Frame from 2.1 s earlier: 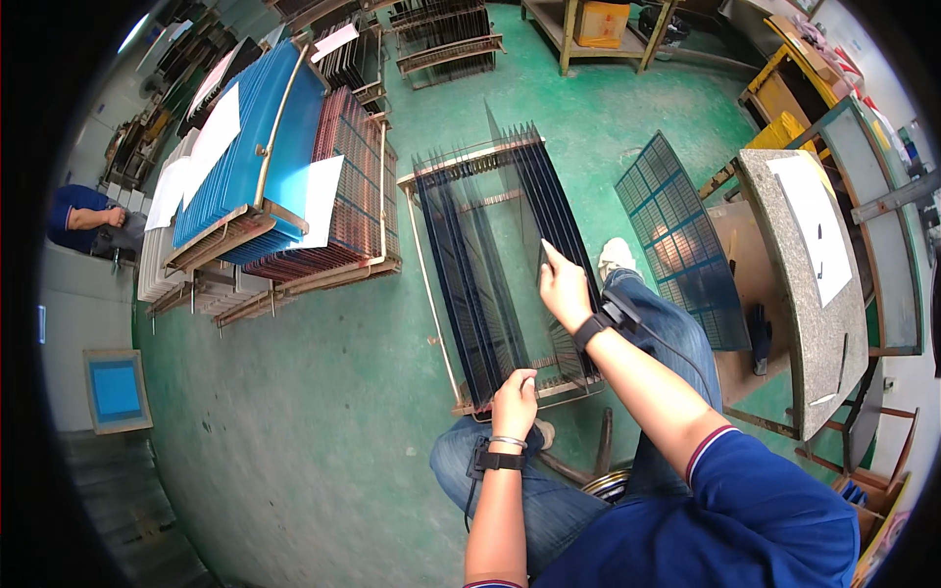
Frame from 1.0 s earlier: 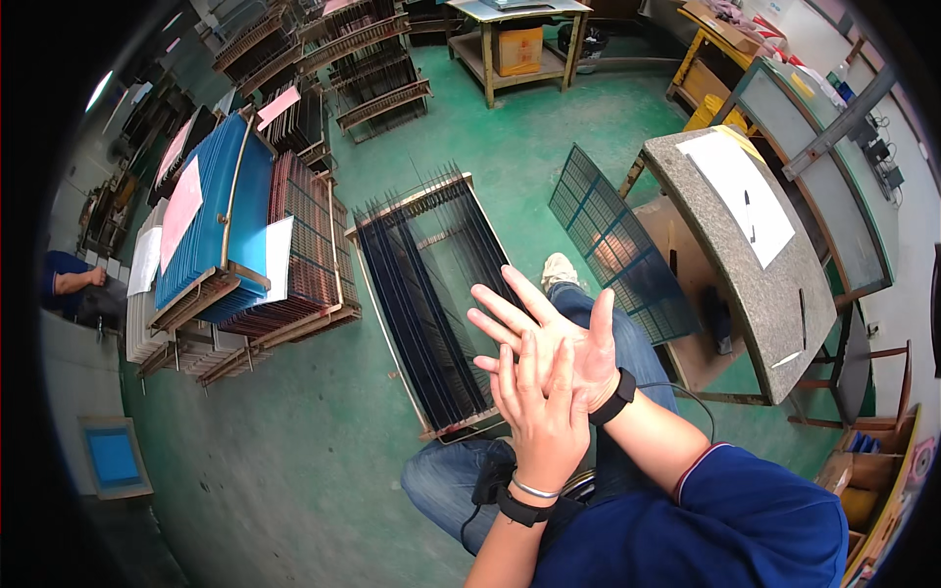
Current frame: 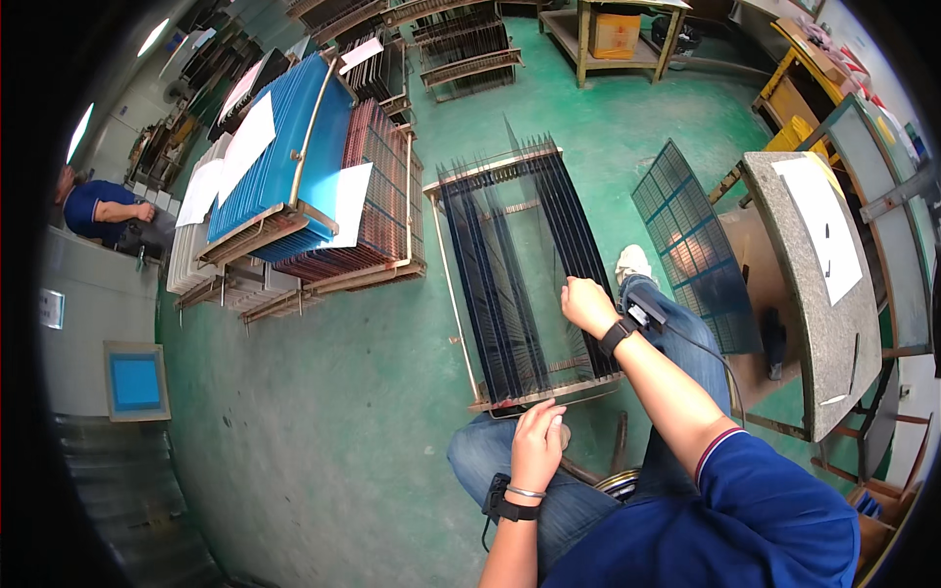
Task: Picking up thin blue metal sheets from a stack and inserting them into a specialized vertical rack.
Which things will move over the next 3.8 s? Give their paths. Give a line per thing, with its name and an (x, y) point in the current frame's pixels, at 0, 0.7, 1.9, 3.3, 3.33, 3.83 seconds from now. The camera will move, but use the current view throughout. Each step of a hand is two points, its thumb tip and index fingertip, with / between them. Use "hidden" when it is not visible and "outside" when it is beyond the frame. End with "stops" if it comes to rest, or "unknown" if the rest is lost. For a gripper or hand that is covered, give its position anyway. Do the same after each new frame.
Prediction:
left hand: (558, 418)/(561, 409) (546, 338)/(534, 322) (536, 337)/(528, 339) (558, 371)/(551, 381) (558, 371)/(551, 381) (556, 367)/(549, 372)
right hand: (562, 288)/(569, 290) (598, 338)/(591, 320) (651, 382)/(641, 365) (529, 308)/(539, 316) stops

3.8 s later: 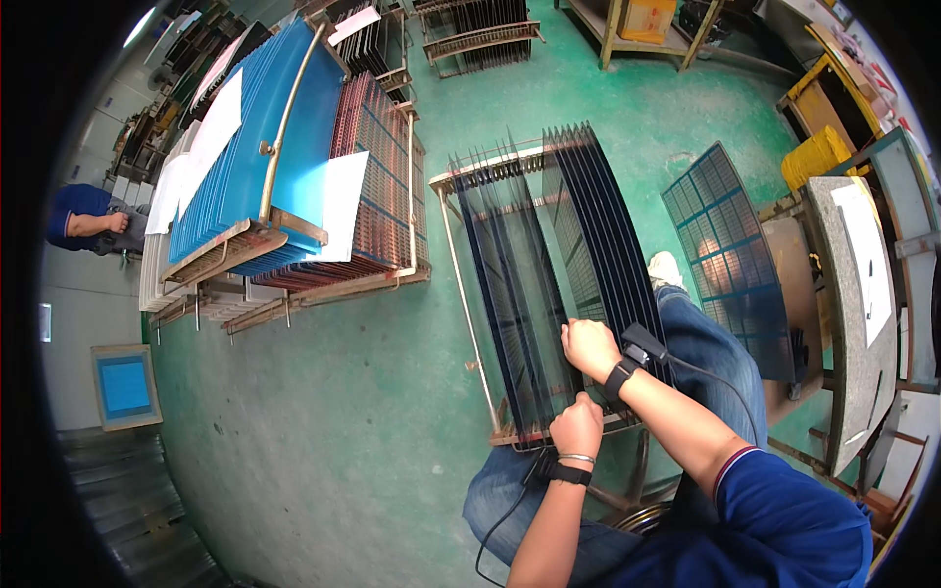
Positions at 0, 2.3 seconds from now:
thin blue sheet with copper grid: (548, 287) (636, 408)
left hand: (592, 402)/(585, 408) (495, 560)/(484, 535)
right hand: (562, 327)/(573, 337) (822, 344)/(811, 328)

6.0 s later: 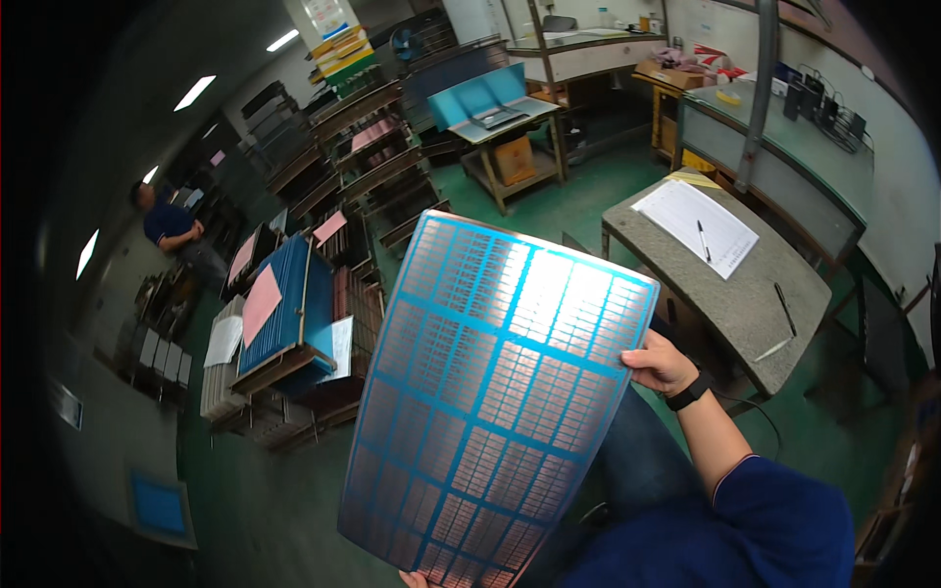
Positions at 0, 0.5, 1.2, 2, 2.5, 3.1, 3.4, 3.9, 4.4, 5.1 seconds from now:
thin blue sheet with copper grid: (488, 394) (465, 335) (477, 347) (492, 361) hidden hidden hidden hidden hidden hidden
thin blue sheet with copper grid: hidden hidden hidden hidden (481, 374) (467, 352) (500, 355) (516, 376) (503, 383) (472, 356)
left hand: (418, 571)/(402, 562) (447, 521)/(450, 521) (477, 507)/(481, 499) (481, 487)/(484, 480) (491, 490)/(493, 483) (489, 487)/(492, 481) (464, 472)/(471, 459) (460, 497)/(447, 479) (409, 523)/(412, 487) (402, 550)/(415, 530)
right hand: (627, 355)/(603, 323) (555, 412)/(540, 378) (498, 354)/(492, 325) (503, 371)/(496, 354) (495, 401)/(500, 392) (487, 332)/(501, 333) (590, 311)/(585, 313) (599, 337)/(576, 321) (603, 325)/(577, 315) (668, 263)/(645, 257)

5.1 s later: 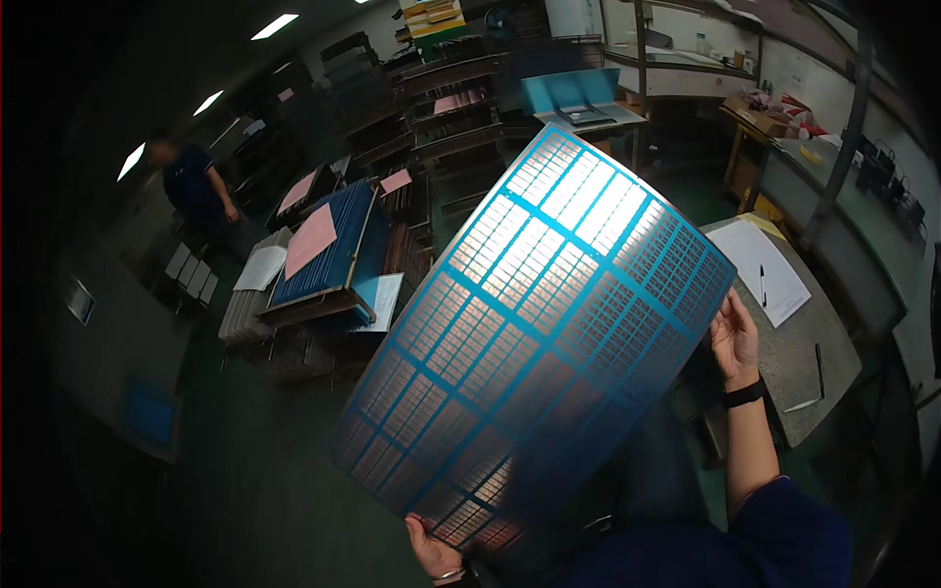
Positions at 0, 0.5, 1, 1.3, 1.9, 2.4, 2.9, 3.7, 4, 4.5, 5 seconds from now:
thin blue sheet with copper grid: (537, 338) (550, 372) (556, 400) (546, 386) (590, 408) (612, 401) (567, 369) (539, 387) (545, 400) (550, 361) (576, 293)
left hand: (403, 520)/(421, 501) (398, 529)/(418, 529) (375, 543)/(396, 543) (368, 539)/(370, 530) (411, 504)/(386, 489) (420, 518)/(432, 505) (402, 512)/(420, 521) (406, 525)/(398, 517) (427, 521)/(415, 511) (437, 485)/(435, 480) (522, 478)/(526, 473)
right hand: (738, 294)/(719, 283) (750, 301)/(710, 292) (715, 337)/(702, 329) (714, 318)/(708, 309) (750, 302)/(731, 285) (730, 312)/(705, 299) (755, 312)/(718, 298) (733, 323)/(713, 316) (731, 336)/(714, 331) (740, 318)/(710, 304) (631, 319)/(627, 306)

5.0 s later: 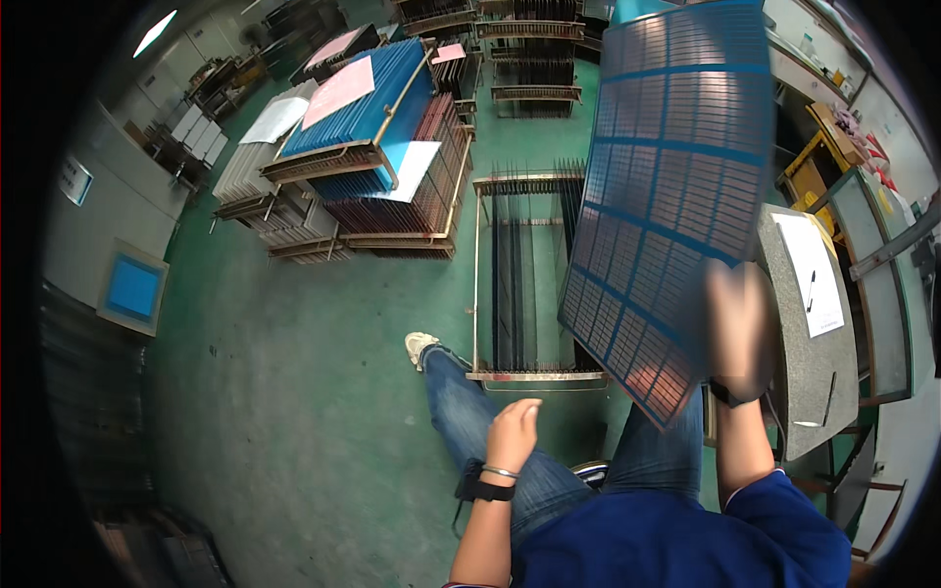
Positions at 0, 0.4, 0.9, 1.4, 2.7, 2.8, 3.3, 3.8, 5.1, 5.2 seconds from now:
thin blue sheet with copper grid: (665, 220) (579, 242) (568, 247) hidden hidden hidden hidden hidden hidden hidden
thin blue sheet with copper grid: hidden hidden hidden (537, 267) (538, 263) (547, 281) (588, 368) (596, 370) (606, 376) (607, 378)
left hand: (533, 408)/(537, 401) (479, 417)/(484, 409) (475, 417)/(478, 409) (478, 419)/(483, 410) (501, 445)/(479, 403) (466, 457)/(451, 421) (407, 461)/(423, 466) (393, 465)/(409, 460) (403, 466)/(396, 431) (403, 468)/(402, 434)
right hand: (717, 273)/(714, 257) (598, 270)/(605, 244) (582, 241)/(584, 218) (539, 308)/(549, 289) (681, 331)/(655, 322) (715, 297)/(698, 294) (775, 335)/(758, 316) (776, 330)/(757, 316) (798, 311)/(787, 286) (797, 311)/(785, 286)

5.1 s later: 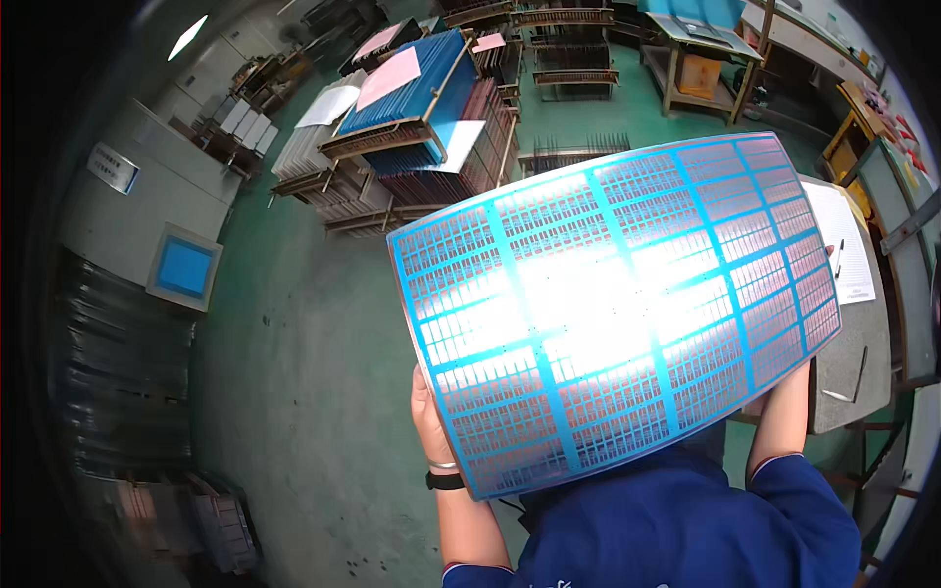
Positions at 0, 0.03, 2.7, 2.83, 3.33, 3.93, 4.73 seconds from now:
thin blue sheet with copper grid: (625, 309) (626, 311) (601, 193) (623, 171) (615, 187) (596, 208) (594, 207)
left hand: (432, 375)/(430, 348) (432, 378)/(436, 351) (443, 377)/(457, 378) (506, 365)/(502, 356) (506, 347)/(512, 340) stops
right hand: (823, 271)/(811, 246) (822, 272)/(809, 247) (688, 305)/(675, 255) (678, 303)/(685, 256) (640, 218)/(651, 191) (615, 221)/(618, 194) (609, 215)/(611, 191)

